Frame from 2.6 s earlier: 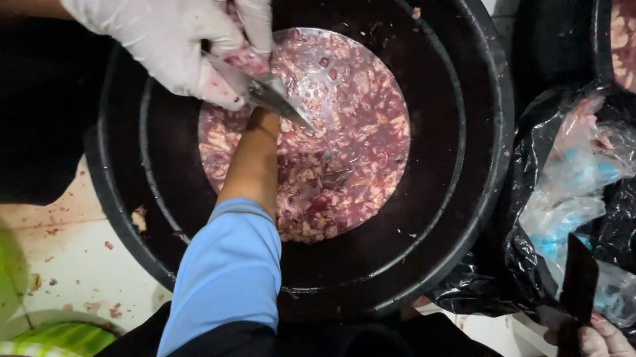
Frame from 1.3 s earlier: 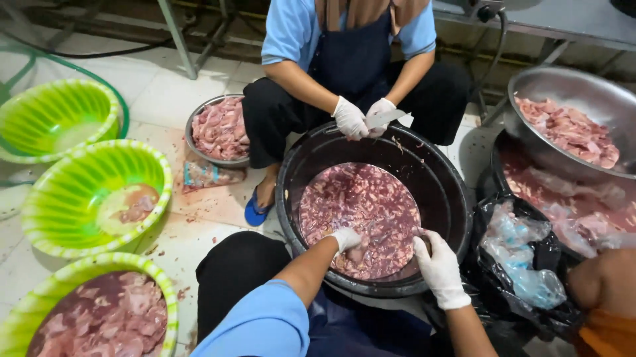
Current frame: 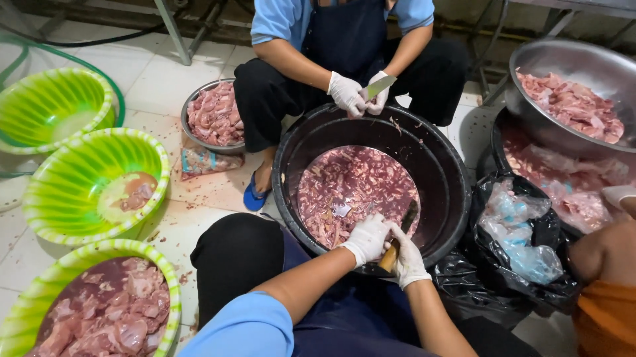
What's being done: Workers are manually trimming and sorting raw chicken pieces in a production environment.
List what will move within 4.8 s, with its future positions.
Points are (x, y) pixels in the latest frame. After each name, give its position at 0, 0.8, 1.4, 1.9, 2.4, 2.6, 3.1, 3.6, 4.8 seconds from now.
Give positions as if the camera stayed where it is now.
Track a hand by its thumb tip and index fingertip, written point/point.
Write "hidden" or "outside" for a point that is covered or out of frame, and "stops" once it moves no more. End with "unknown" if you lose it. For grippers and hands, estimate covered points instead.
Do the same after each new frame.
wooden-handled knife: (400, 236) (405, 223) (401, 230) (395, 224) (393, 242) (392, 244) (391, 224) (408, 224) (394, 236)
raw chicken piece: (387, 228) (388, 221) (376, 211) (385, 212) (385, 221) (387, 221) (386, 220) (376, 219) (386, 218)
left hand: (394, 241)/(395, 221) (396, 228)/(388, 214) (386, 223)/(380, 209) (394, 226)/(382, 207) (386, 227)/(383, 217) (383, 231)/(384, 221) (381, 229)/(381, 222) (372, 229)/(374, 219) (384, 227)/(388, 213)
right hand: (388, 222)/(389, 233) (397, 218)/(395, 223) (401, 219)/(398, 210) (390, 223)/(392, 211) (389, 225)/(389, 218) (386, 227)/(387, 220) (383, 223)/(390, 212) (404, 225)/(411, 218) (389, 227)/(387, 220)

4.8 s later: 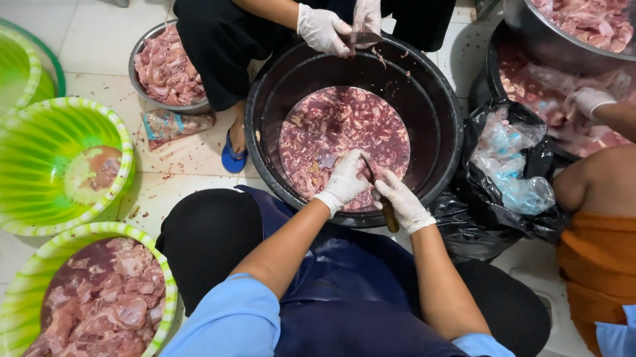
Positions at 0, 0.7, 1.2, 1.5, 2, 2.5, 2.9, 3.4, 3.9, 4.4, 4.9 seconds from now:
wooden-handled knife: (380, 188) (383, 188) (382, 190) (397, 176) (394, 191) (385, 191) (389, 179) (380, 182) (388, 179) (387, 192) (382, 177)
left hand: (369, 178)/(373, 162) (374, 178)/(373, 165) (372, 181)/(364, 176) (372, 175)/(372, 165) (381, 170)/(375, 152) (379, 173)/(376, 161) (383, 172)/(376, 162) (377, 176)/(373, 161) (385, 177)/(380, 164) (379, 181)/(382, 164) (380, 181)/(373, 173)
right hand: (373, 180)/(371, 172) (378, 179)/(375, 169) (377, 176)/(374, 174) (402, 163)/(391, 168) (388, 172)/(388, 154) (383, 171)/(382, 162) (392, 168)/(389, 165) (377, 177)/(380, 165) (389, 168)/(388, 164) (378, 177)/(377, 161) (382, 171)/(381, 170)

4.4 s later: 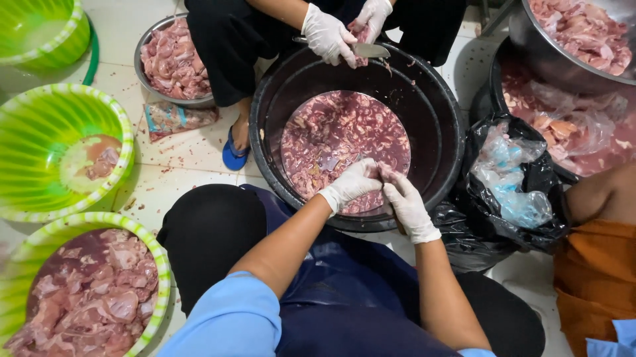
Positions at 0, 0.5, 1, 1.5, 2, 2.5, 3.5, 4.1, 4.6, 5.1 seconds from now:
wooden-handled knife: (392, 198) (387, 184) (408, 188) (386, 183) (422, 190) (408, 189) (401, 189) (411, 189) (408, 196) (408, 185)
raw chicken piece: (382, 173) (380, 177) (385, 176) (383, 175) (389, 182) (380, 169) (383, 166) (395, 172) (387, 166) (391, 163)
left hand: (382, 187)/(387, 171) (384, 188)/(377, 179) (381, 176)/(384, 168) (383, 181)/(379, 180) (384, 176)/(383, 172) (385, 177)/(381, 161) (384, 181)/(389, 167) (389, 177)/(393, 166) (383, 170)/(388, 157) (384, 174)/(385, 156)
right hand: (384, 183)/(383, 167) (387, 178)/(386, 176) (407, 174)/(394, 166) (383, 181)/(387, 170) (427, 165)/(427, 160) (408, 176)/(407, 174) (405, 172)/(397, 166) (430, 179)/(404, 162) (428, 176)/(401, 161) (417, 172)/(403, 174)

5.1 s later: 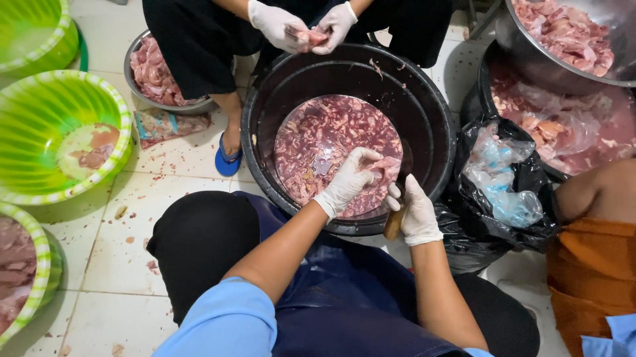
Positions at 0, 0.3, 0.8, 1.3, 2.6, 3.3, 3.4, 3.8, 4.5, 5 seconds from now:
wooden-handled knife: (400, 188) (396, 190) (417, 187) (376, 144) (449, 213) (443, 225) (441, 225) (430, 214) (480, 194) (488, 208)
raw chicken piece: (384, 168) (378, 167) (370, 167) (352, 166) (346, 121) (116, 287) (74, 305) hidden hidden hidden
left hand: (377, 178)/(378, 160) (388, 171)/(384, 153) (372, 172)/(377, 153) (351, 166)/(343, 160) (342, 143)/(358, 105) (114, 273)/(115, 271) (64, 298)/(67, 299) (48, 275)/(40, 281) (248, 140)/(253, 118) (329, 182)/(336, 161)
right hand: (409, 176)/(396, 177) (404, 177)/(391, 177) (423, 150)/(416, 145) (341, 114)/(341, 119) (447, 225)/(449, 227) (443, 226)/(444, 218) (440, 225)/(441, 220) (438, 222)/(436, 216) (481, 201)/(483, 192) (486, 224)/(487, 205)

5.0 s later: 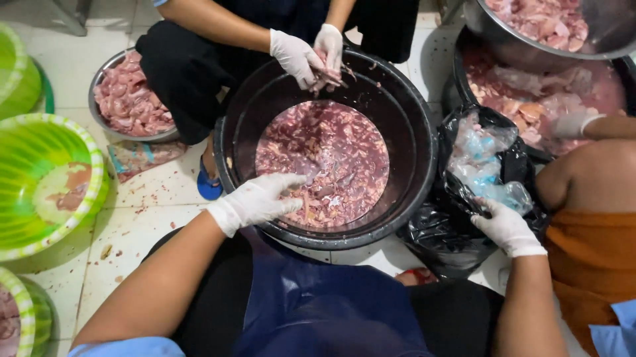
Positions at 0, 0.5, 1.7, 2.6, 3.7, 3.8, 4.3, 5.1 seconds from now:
wooden-handled knife: (475, 203) (469, 189) (508, 165) (431, 195) (422, 207) (420, 206) (429, 193) (403, 223)
left hand: (300, 204)/(307, 179) (290, 213)/(293, 189) (283, 219)/(280, 200) (284, 218)/(280, 200) (284, 218)/(280, 201) (283, 218)/(280, 201) (284, 217)/(283, 201) (287, 222)/(288, 201)
right hand: (474, 220)/(474, 200) (473, 201)/(477, 188) (513, 163)/(510, 157) (432, 216)/(431, 196) (425, 228)/(424, 205) (425, 228)/(424, 206) (431, 207)/(427, 186) (407, 236)/(405, 211)

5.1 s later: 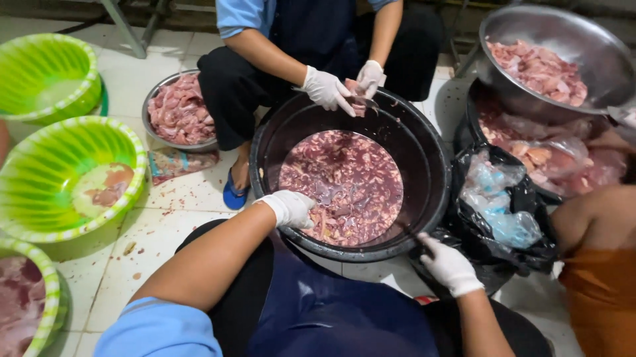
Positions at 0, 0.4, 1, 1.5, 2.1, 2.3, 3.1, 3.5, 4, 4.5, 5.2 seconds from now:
wooden-handled knife: (417, 241) (396, 252) (392, 253) (388, 246) (386, 249) (392, 243) (479, 218) (512, 204) (517, 167) (427, 173) (416, 185)
plastic pack of chicken with blue label: hidden hidden hidden hidden (477, 209) (477, 209) (477, 209) (477, 200) (470, 188) (389, 210) (372, 204)
left hand: (313, 225)/(313, 208) (310, 227)/(307, 212) (306, 226)/(308, 213) (309, 227)/(306, 213) (309, 226)/(305, 212) (310, 227)/(306, 213) (304, 225)/(303, 207) (307, 229)/(310, 206) (327, 223)/(330, 196) (375, 213)/(383, 183) (355, 176)/(348, 185)
right hand: (420, 253)/(419, 230) (403, 265)/(397, 247) (399, 266)/(393, 247) (396, 260)/(391, 240) (395, 263)/(391, 243) (400, 257)/(400, 237) (476, 226)/(484, 231) (497, 211)/(499, 218) (486, 176)/(495, 168) (404, 185)/(407, 172) (394, 196)/(401, 189)

